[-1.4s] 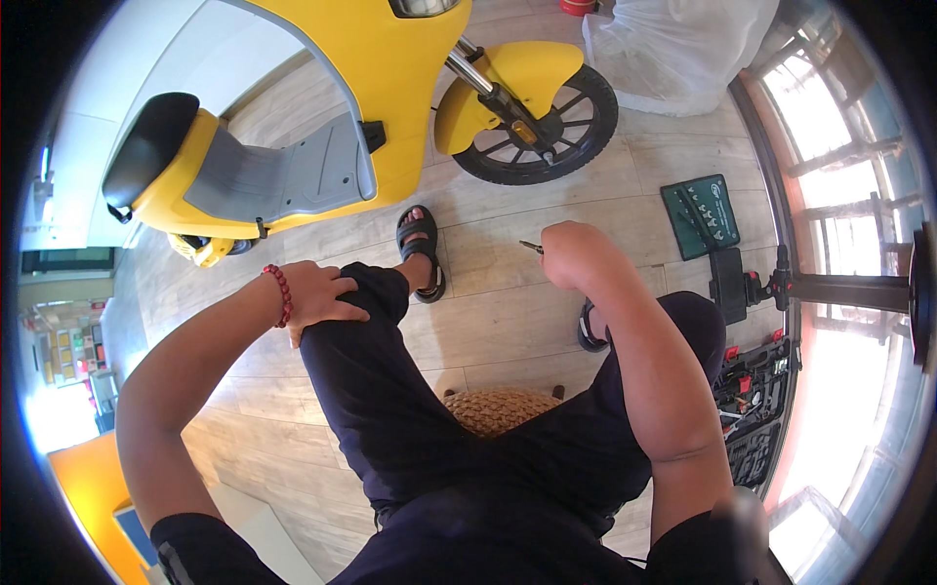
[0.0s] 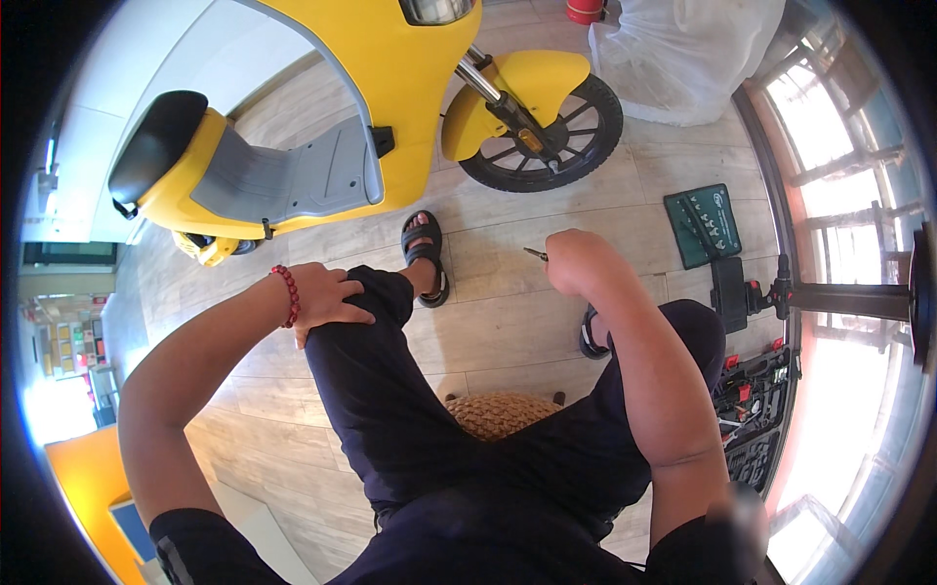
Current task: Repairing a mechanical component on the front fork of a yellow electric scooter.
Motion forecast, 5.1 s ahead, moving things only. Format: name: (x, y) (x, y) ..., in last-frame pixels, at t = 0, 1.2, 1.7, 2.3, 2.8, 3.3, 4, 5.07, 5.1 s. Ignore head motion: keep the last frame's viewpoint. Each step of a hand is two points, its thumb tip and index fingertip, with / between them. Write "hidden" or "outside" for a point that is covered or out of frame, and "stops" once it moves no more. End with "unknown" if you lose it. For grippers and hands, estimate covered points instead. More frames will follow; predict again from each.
black L-shaped socket wrench with screwdriver bit: (543, 256) (545, 256) (544, 232) (479, 202) (419, 190) (408, 180) (407, 179) (413, 191) (410, 191)
left hand: (304, 347)/(373, 323) (305, 347)/(374, 322) (303, 346)/(374, 322) (325, 344)/(369, 300) (409, 169)/(428, 171) (393, 158)/(408, 159) stops
right hand: (567, 275)/(563, 268) (567, 274)/(565, 266) (553, 246)/(556, 238) (469, 205)/(466, 190) (417, 196)/(414, 205) (403, 185)/(403, 194) (404, 184)/(403, 195) stops

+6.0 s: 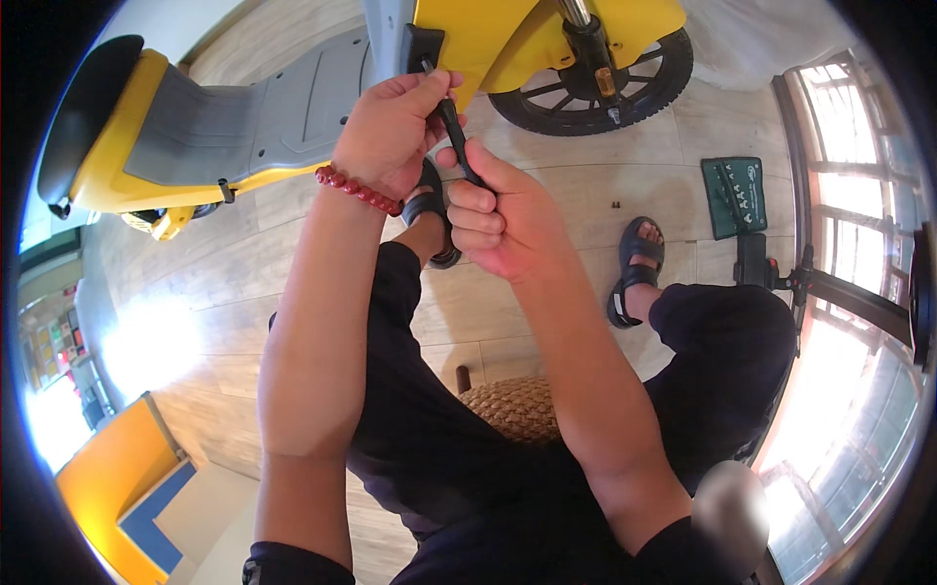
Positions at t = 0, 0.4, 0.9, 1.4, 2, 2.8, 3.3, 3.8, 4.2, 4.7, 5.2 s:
right hand: (493, 142)/(459, 165) (464, 145)/(466, 160) (469, 128)/(446, 142) (470, 131)/(440, 155) (448, 156)/(441, 181) (458, 136)/(453, 145) (453, 141)/(455, 143) (472, 152)/(453, 162) (459, 154)/(445, 173) (483, 133)/(464, 159) (446, 157)/(450, 180)

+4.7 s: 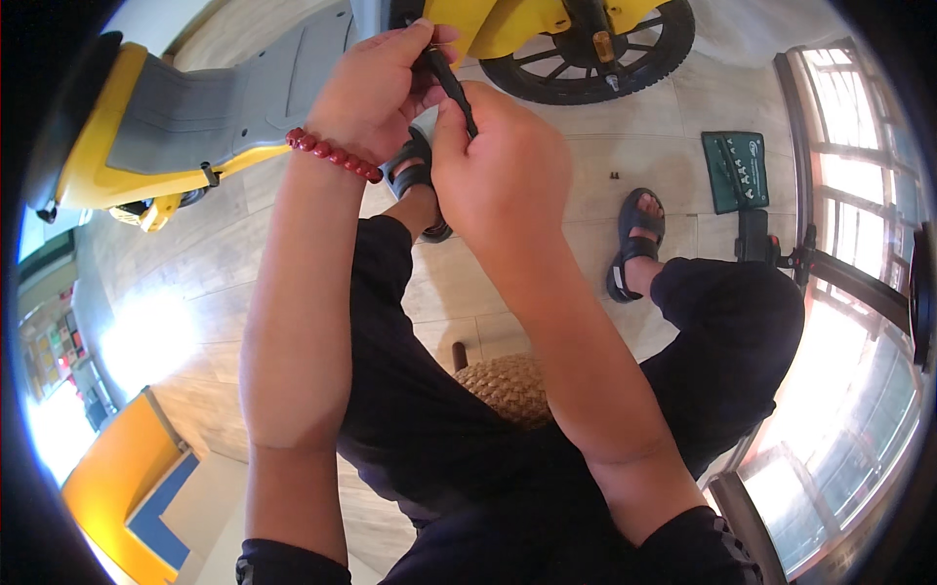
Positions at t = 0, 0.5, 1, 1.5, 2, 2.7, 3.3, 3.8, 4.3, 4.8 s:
black L-shaped socket wrench with screwdriver bit: (455, 92) (452, 100) (458, 99) (458, 93) (446, 83) (429, 94) (446, 106) (447, 99) (445, 94) (448, 104)
right hand: (475, 96)/(455, 124) (435, 122)/(441, 147) (502, 113)/(458, 121) (485, 95)/(453, 95) (455, 105)/(440, 109) (436, 126)/(448, 136) (430, 158)/(442, 160) (457, 145)/(455, 161) (486, 134)/(418, 142) (511, 124)/(459, 116)

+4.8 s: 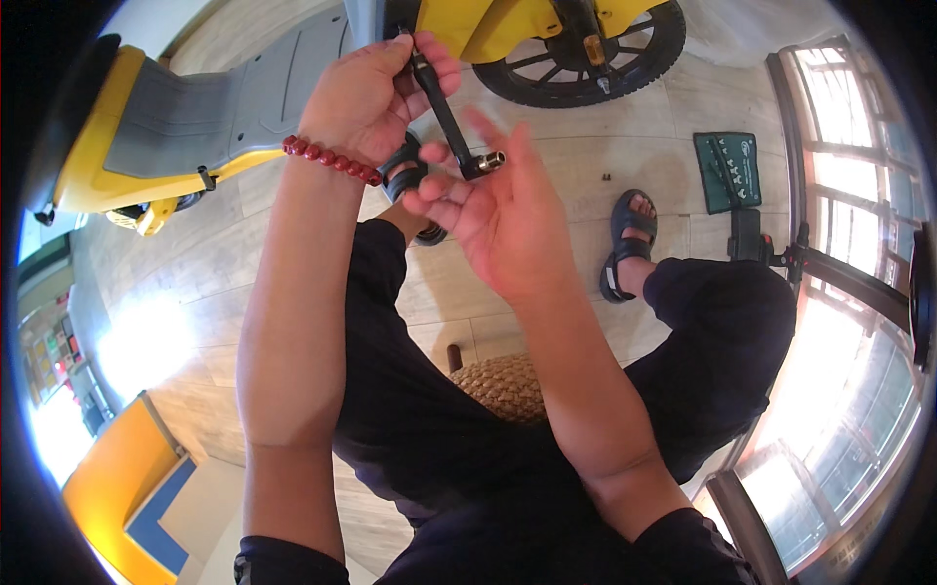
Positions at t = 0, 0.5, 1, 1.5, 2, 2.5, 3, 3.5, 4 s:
black L-shaped socket wrench with screwdriver bit: (441, 108) (440, 104) (436, 103) (449, 104) (442, 106) (457, 102) (457, 104) (450, 102) (465, 100)
left hand: (402, 36)/(429, 44) (410, 33)/(433, 45) (407, 34)/(436, 39) (411, 34)/(437, 47) (406, 37)/(431, 42) (420, 40)/(436, 44) (417, 42)/(436, 49) (414, 39)/(435, 50) (411, 41)/(388, 33)
right hand: (502, 127)/(451, 120) (451, 134)/(444, 129) (473, 138)/(429, 152) (495, 129)/(450, 129) (483, 139)/(460, 132) (480, 139)/(472, 117) (457, 150)/(465, 114) (475, 133)/(449, 129) (487, 129)/(469, 120)

